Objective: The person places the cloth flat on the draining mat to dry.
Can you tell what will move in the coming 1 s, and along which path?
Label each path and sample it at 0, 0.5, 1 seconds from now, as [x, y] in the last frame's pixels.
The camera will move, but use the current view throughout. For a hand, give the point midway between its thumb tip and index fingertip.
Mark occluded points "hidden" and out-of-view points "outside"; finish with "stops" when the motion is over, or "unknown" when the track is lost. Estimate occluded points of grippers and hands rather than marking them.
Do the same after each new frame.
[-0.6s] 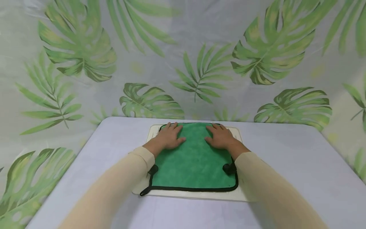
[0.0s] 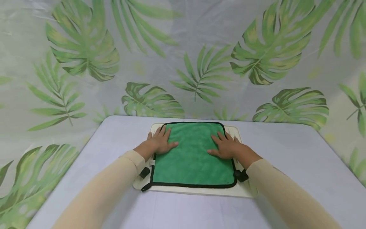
left hand: [177, 135] [174, 164] [164, 174]
right hand: [212, 142] [220, 175] [228, 186]

